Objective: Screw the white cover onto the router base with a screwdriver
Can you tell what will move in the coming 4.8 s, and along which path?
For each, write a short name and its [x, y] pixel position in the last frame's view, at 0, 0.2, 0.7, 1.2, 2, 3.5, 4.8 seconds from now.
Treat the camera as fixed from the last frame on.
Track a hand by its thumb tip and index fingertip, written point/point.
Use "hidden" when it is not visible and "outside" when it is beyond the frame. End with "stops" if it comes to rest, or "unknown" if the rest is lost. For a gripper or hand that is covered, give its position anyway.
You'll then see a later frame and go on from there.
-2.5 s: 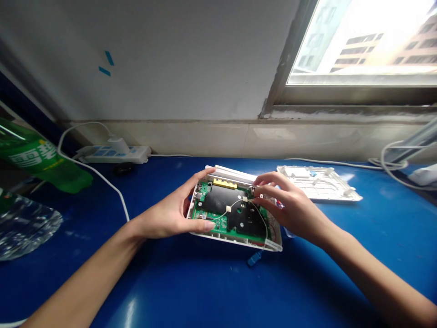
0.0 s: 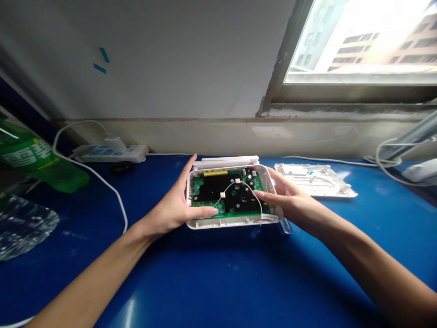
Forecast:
white router base with circuit board: [231, 194] [230, 195] [228, 203] [223, 205] [228, 205] [237, 203] [237, 203]
white perforated router cover: [315, 180] [315, 180] [315, 180] [315, 180] [315, 180] [319, 181] [211, 168]
clear-handled screwdriver: [285, 225] [285, 225] [285, 225] [285, 225] [283, 217] stops
left hand: [220, 210]/[196, 155] [218, 207]/[197, 156] [214, 193]/[202, 168] [211, 197]/[201, 171] [226, 238]/[234, 208] [295, 225]/[287, 209] [200, 171]/[198, 159]
right hand: [254, 189]/[247, 167] [253, 191]/[246, 169] [248, 195]/[243, 178] [273, 183]/[287, 190] [271, 205]/[265, 199] [311, 179]/[310, 181] [265, 185]/[269, 171]

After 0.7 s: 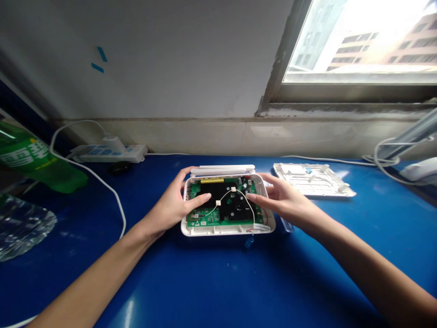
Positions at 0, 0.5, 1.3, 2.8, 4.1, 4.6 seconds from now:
white router base with circuit board: [227, 203] [221, 204] [226, 205] [236, 203] stops
white perforated router cover: [314, 179] [314, 179] [314, 179] [317, 180] [210, 168] [203, 169]
clear-handled screwdriver: [285, 224] [285, 224] [282, 217] stops
blue fiber cable connector: [249, 241] [249, 241] [249, 241] [249, 241] [249, 241] [236, 226]
left hand: [213, 192]/[201, 168] [210, 197]/[200, 170] [225, 238]/[233, 207] [293, 225]/[286, 209] [199, 171]/[197, 159] [190, 170]/[190, 154]
right hand: [247, 194]/[242, 178] [272, 182]/[285, 189] [269, 205]/[264, 199] [310, 178]/[309, 180] [264, 185]/[268, 171] [248, 222]/[250, 228]

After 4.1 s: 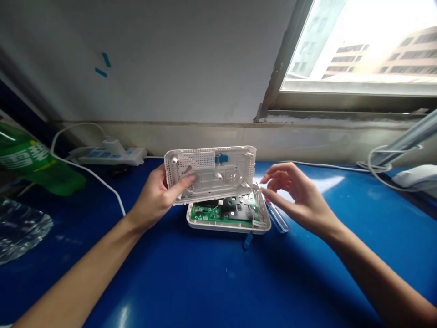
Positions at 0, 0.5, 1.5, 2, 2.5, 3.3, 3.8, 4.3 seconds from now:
white perforated router cover: [210, 174] [204, 174] [204, 202] [209, 203] [209, 194] [211, 190] [207, 190] [207, 189]
blue fiber cable connector: [248, 241] [235, 231] [254, 198] [249, 196] [246, 194] [244, 184] [245, 193] [243, 194]
left hand: [199, 175]/[197, 164] [190, 174]/[190, 158] [195, 176]/[194, 165] [198, 178]/[195, 164] [195, 172]/[190, 157] [196, 172]/[189, 157] stops
right hand: [262, 190]/[266, 176] [246, 226]/[248, 233] [259, 201]/[254, 188] [257, 198]/[252, 194] [252, 200]/[250, 198] [249, 195]/[243, 195] [255, 197]/[247, 192] [253, 197]/[245, 192]

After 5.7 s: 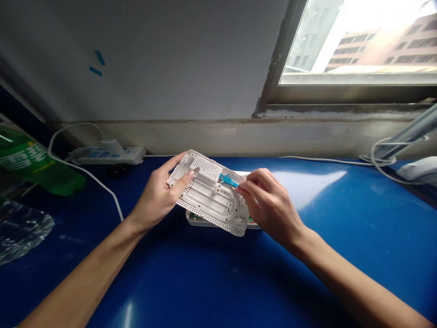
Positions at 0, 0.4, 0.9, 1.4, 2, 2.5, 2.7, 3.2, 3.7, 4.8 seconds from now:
white perforated router cover: [208, 192] [207, 193] [208, 193] [209, 194] [209, 196] [211, 197] [209, 196] [211, 197] [209, 192] [228, 192]
left hand: [199, 172]/[193, 153] [199, 169]/[195, 150] [200, 169]/[196, 150] [200, 171]/[195, 155] [200, 173]/[196, 156] [203, 174]/[198, 156] [200, 171]/[196, 156] [201, 173]/[196, 156] [203, 170]/[197, 152] [212, 238]/[217, 164]
right hand: [242, 186]/[240, 196] [243, 187]/[239, 198] [242, 186]/[238, 194] [239, 186]/[237, 192] [238, 187]/[234, 189] [239, 187]/[234, 190] [238, 187]/[234, 189] [236, 186]/[235, 193] [237, 187]/[235, 188] [260, 191]/[261, 172]

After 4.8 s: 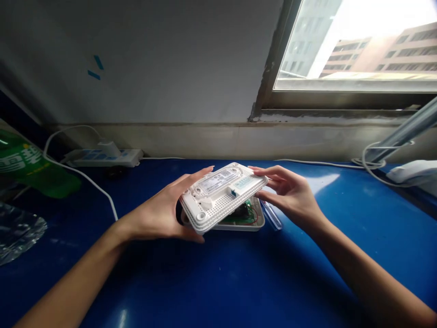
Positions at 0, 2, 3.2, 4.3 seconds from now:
white router base with circuit board: [234, 217] [234, 217] [221, 221] [216, 223]
white perforated router cover: [223, 194] [227, 180] [221, 201] [216, 205]
left hand: [206, 240]/[212, 167] [191, 177]/[193, 169] [198, 186]/[198, 175] [195, 180]/[202, 180]
right hand: [253, 193]/[255, 175] [276, 183]/[244, 175] [249, 236]/[235, 193] [248, 244]/[233, 198]

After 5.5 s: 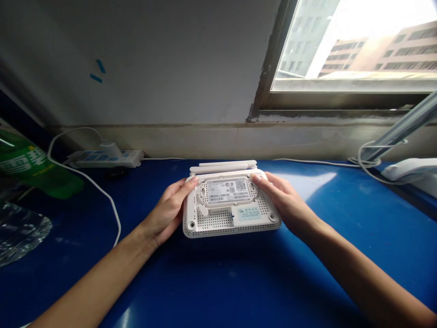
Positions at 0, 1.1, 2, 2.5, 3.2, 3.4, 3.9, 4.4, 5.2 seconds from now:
white router base with circuit board: [231, 211] [227, 190] [207, 206] [214, 209] [220, 214] stops
white perforated router cover: [231, 202] [227, 184] [207, 195] [214, 198] [220, 202] stops
clear-handled screwdriver: [265, 208] [265, 208] [268, 214] [266, 201] [259, 199] [265, 189] [262, 189] [255, 193] [250, 199]
screwdriver shaft with red collar: hidden hidden [256, 196] [258, 180] [238, 203] [227, 189] [185, 179] [216, 191] [215, 201]
left hand: [202, 179]/[210, 178] [217, 202]/[211, 169] [199, 184]/[187, 170] [204, 193]/[189, 175] [222, 207]/[229, 208] [212, 189]/[211, 191] [191, 168]/[192, 168] [206, 196]/[218, 190] [219, 206]/[222, 199]
right hand: [252, 175]/[244, 180] [248, 185]/[243, 167] [256, 201]/[251, 194] [256, 184]/[254, 179] [244, 206]/[248, 200] [251, 196]/[250, 189] [250, 193]/[250, 186] [247, 200]/[242, 191] [243, 208]/[235, 198]

